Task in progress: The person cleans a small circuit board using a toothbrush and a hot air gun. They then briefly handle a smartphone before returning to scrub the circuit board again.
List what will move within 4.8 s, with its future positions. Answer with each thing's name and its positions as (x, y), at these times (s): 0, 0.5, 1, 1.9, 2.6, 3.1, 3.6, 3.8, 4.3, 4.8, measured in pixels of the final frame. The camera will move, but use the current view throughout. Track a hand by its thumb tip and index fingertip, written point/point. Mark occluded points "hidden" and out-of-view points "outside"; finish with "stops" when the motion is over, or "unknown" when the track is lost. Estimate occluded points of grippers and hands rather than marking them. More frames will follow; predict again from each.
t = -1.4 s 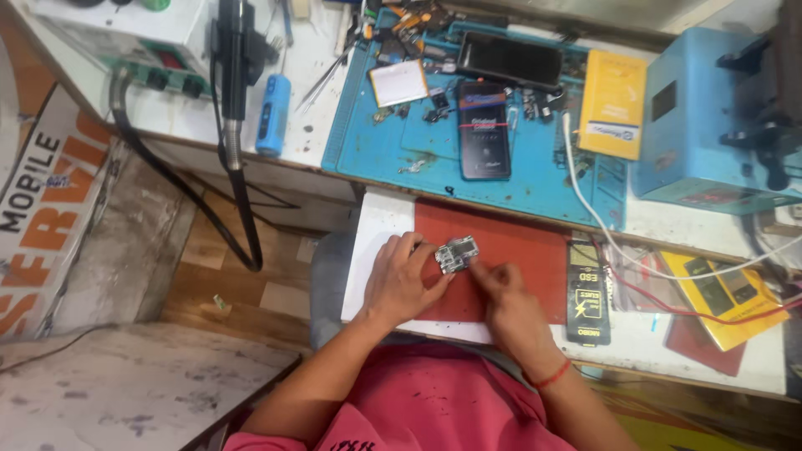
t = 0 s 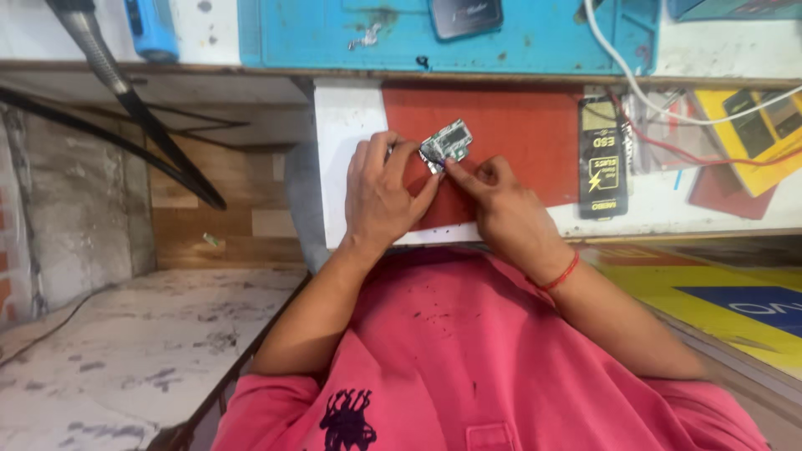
purple toothbrush: (441, 157) (451, 154) (461, 152) (447, 162) (456, 156) (453, 153) (451, 151) (459, 140) (464, 123) (454, 134)
right hand: (490, 190)/(455, 157) (488, 184)/(456, 151) (497, 180)/(462, 146) (493, 195)/(457, 155) (493, 191)/(458, 154) (489, 186)/(453, 149) (492, 176)/(460, 142) (498, 185)/(467, 144) (494, 178)/(460, 145) (490, 176)/(456, 142)

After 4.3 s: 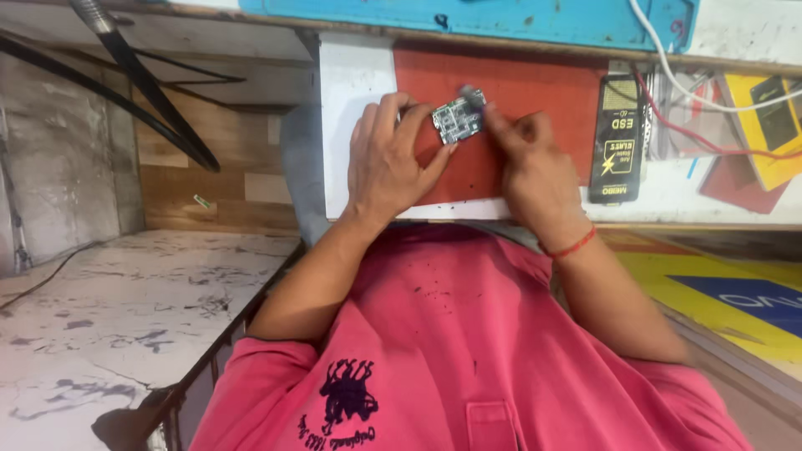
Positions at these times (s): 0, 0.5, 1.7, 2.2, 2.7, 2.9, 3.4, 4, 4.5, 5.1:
purple toothbrush: (484, 106) (473, 117) (467, 147) (453, 138) (474, 131) (473, 106) (451, 139) (464, 118) (472, 117) (474, 143)
right hand: (511, 166)/(479, 129) (508, 163)/(475, 126) (501, 180)/(469, 138) (497, 175)/(465, 131) (513, 178)/(483, 130) (505, 165)/(482, 121) (505, 165)/(466, 130) (499, 172)/(465, 134) (507, 171)/(472, 132) (520, 175)/(484, 132)

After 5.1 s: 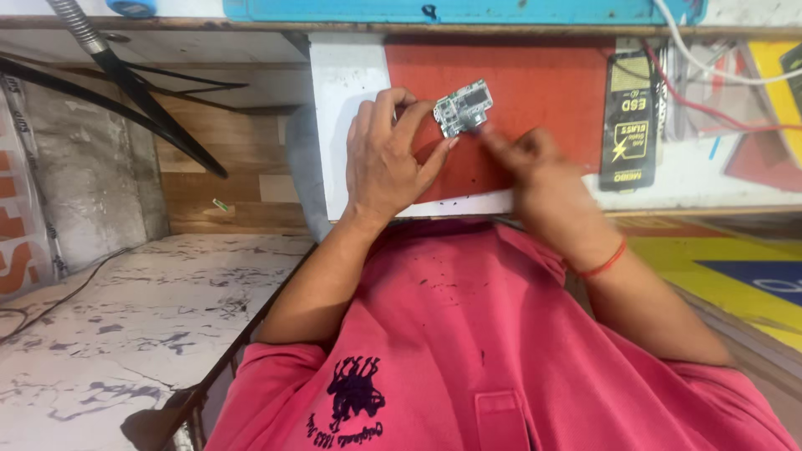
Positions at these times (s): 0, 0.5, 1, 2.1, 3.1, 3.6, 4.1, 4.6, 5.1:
purple toothbrush: (477, 130) (473, 124) (464, 122) (469, 114) (464, 117) (482, 120) (470, 121) (464, 114) (471, 117)
right hand: (527, 161)/(487, 118) (512, 147)/(474, 111) (511, 146)/(472, 114) (509, 144)/(469, 106) (507, 142)/(467, 109) (528, 154)/(496, 113) (519, 144)/(481, 109) (511, 136)/(473, 103) (522, 147)/(488, 111)

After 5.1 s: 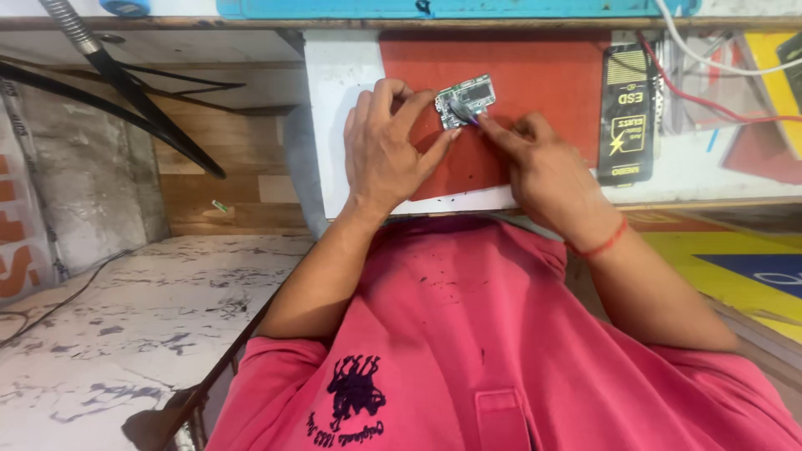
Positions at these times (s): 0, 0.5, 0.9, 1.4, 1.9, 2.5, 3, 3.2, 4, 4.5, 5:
small green circuit board: (465, 101) (463, 103) (462, 100) (456, 104) (456, 104) (456, 104) (456, 104) (459, 116) (434, 127) (425, 118) (430, 112)
purple toothbrush: (472, 118) (467, 123) (487, 107) (542, 94) (556, 102) (546, 87) stops
black hot air gun handpiece: hidden hidden hidden (98, 42) (290, 93) (483, 145) (369, 165) (347, 148) (336, 171) (332, 170) (352, 169)
left hand: (452, 131)/(430, 94) (451, 131)/(430, 93) (447, 132)/(428, 96) (171, 29)/(63, 7) unknown
right hand: (524, 147)/(489, 111) (510, 146)/(483, 108) (513, 140)/(485, 105) (545, 137)/(554, 109) (531, 145)/(546, 112) (478, 154)/(481, 125) (499, 136)/(498, 76) (504, 127)/(477, 85) (461, 125)/(442, 99) (457, 118)/(444, 93) (461, 117)/(453, 89)

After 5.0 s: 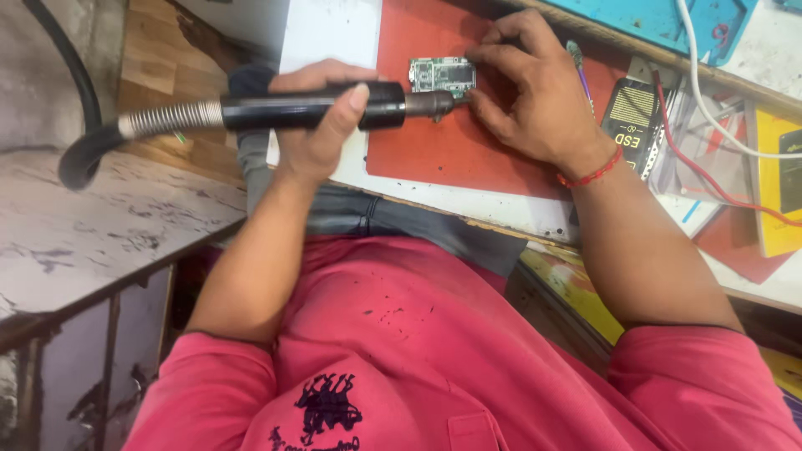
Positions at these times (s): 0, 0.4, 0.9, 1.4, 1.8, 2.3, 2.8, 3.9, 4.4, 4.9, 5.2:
small green circuit board: (442, 76) (436, 73) (431, 72) (433, 73) (441, 71) (431, 72) (432, 69) (425, 72) (430, 75) stops
black hot air gun handpiece: (332, 108) (326, 96) (322, 102) (316, 91) (335, 109) (309, 93) (310, 85) (314, 100) (307, 91) (304, 85) (316, 99)
left hand: (358, 79)/(366, 66) (355, 77)/(361, 64) (346, 73)/(349, 58) (348, 70)/(356, 64) (361, 85)/(367, 66) (342, 72)/(348, 56) (348, 70)/(350, 52) (340, 71)/(346, 59) (344, 71)/(349, 59) (339, 72)/(344, 55) (346, 70)/(350, 57)
right hand: (474, 95)/(476, 58) (473, 92)/(473, 54) (473, 90)/(468, 54) (475, 86)/(471, 57) (482, 84)/(478, 53) (474, 84)/(467, 50) (473, 83)/(470, 50) (468, 81)/(463, 49) (466, 84)/(471, 60) (464, 82)/(464, 50) (467, 79)/(466, 45)

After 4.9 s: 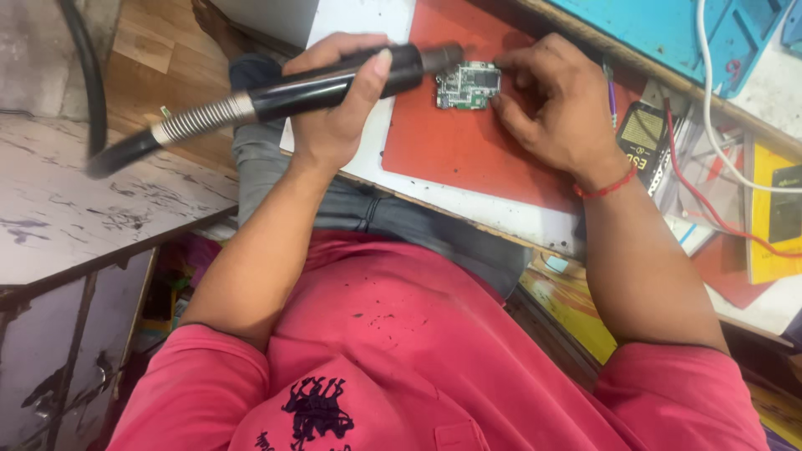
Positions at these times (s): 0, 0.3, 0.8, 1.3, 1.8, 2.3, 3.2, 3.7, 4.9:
black hot air gun handpiece: (348, 80) (358, 95) (364, 103) (358, 86) (344, 75) (341, 77) (344, 87) (344, 69) (354, 86)
left hand: (389, 72)/(391, 56) (394, 71)/(396, 58) (401, 77)/(398, 55) (391, 70)/(392, 55) (384, 62)/(385, 55) (383, 61)/(381, 51) (385, 71)/(380, 68) (382, 58)/(381, 54) (391, 66)/(386, 53)

